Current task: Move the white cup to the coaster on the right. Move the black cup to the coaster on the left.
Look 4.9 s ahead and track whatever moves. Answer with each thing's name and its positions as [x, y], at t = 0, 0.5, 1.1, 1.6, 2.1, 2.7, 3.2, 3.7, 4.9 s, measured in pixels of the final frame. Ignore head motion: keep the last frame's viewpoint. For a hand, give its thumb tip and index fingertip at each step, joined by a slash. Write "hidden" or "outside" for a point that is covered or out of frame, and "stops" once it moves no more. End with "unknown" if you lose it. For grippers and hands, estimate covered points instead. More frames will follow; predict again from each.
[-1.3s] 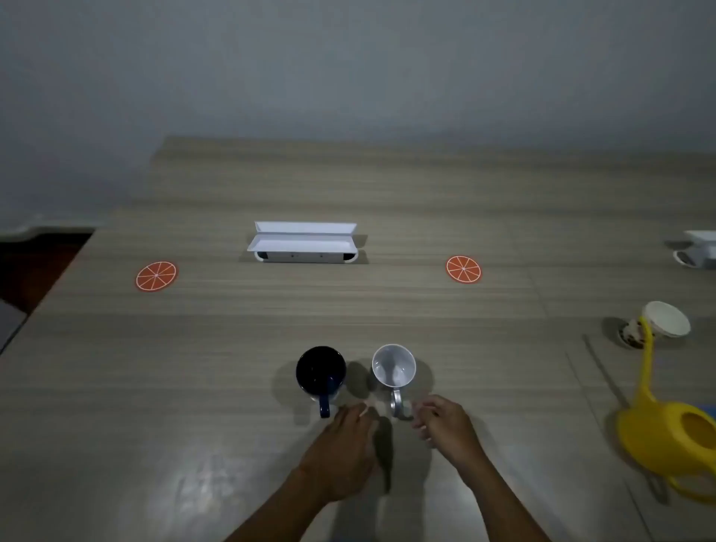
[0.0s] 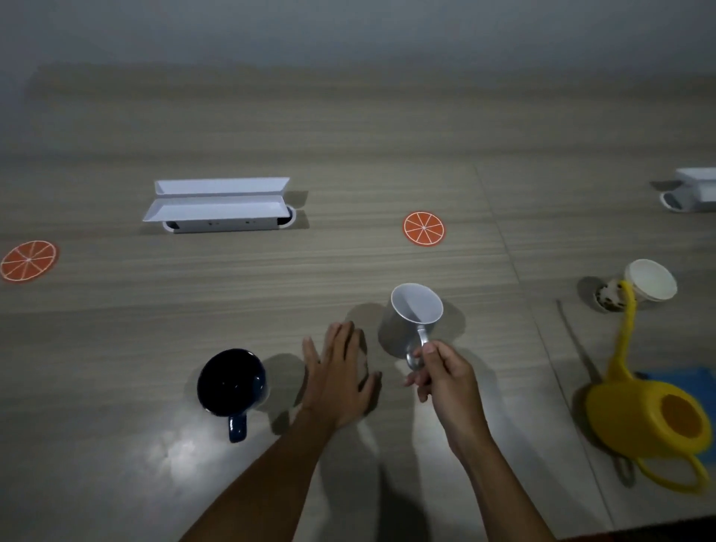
white mug: [413, 316] [428, 242] [440, 202] [434, 207] [434, 206] [433, 212] [433, 212] [433, 212] hidden
black mug: [234, 386] [234, 386] [234, 386] [234, 386] [234, 386] [234, 386] [234, 386] [237, 381] outside
left hand: [376, 368]/[355, 330] [390, 325]/[364, 290] [390, 329]/[364, 293] [389, 329]/[364, 295] [389, 331]/[363, 296] [372, 366]/[356, 328] [311, 471]/[307, 430] [243, 435]/[253, 436] outside
right hand: [428, 350]/[411, 361] [434, 271]/[422, 276] [446, 230]/[435, 233] [442, 235]/[432, 238] [443, 233]/[431, 235] [416, 358]/[417, 341] [359, 462]/[390, 411] [352, 461]/[386, 416] [104, 388]/[138, 332]

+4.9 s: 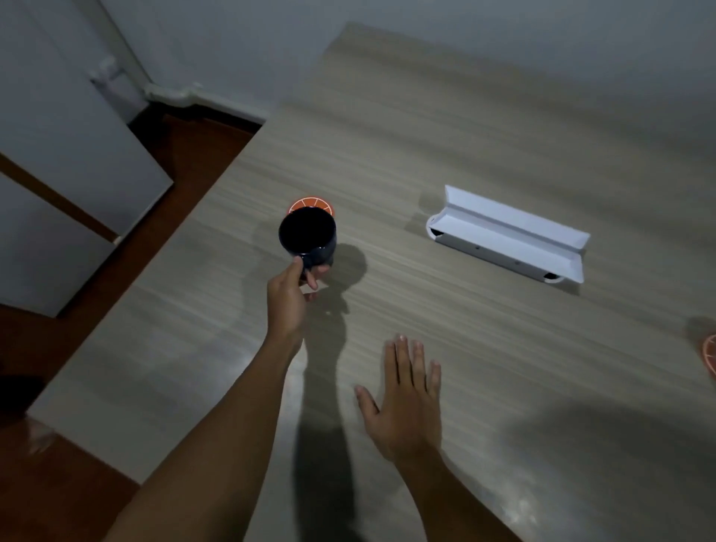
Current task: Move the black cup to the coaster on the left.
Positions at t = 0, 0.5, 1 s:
black mug: [309, 237] [302, 198] [302, 193]
left hand: [298, 262]/[309, 290] [291, 217]/[301, 238] [291, 210]/[307, 225]

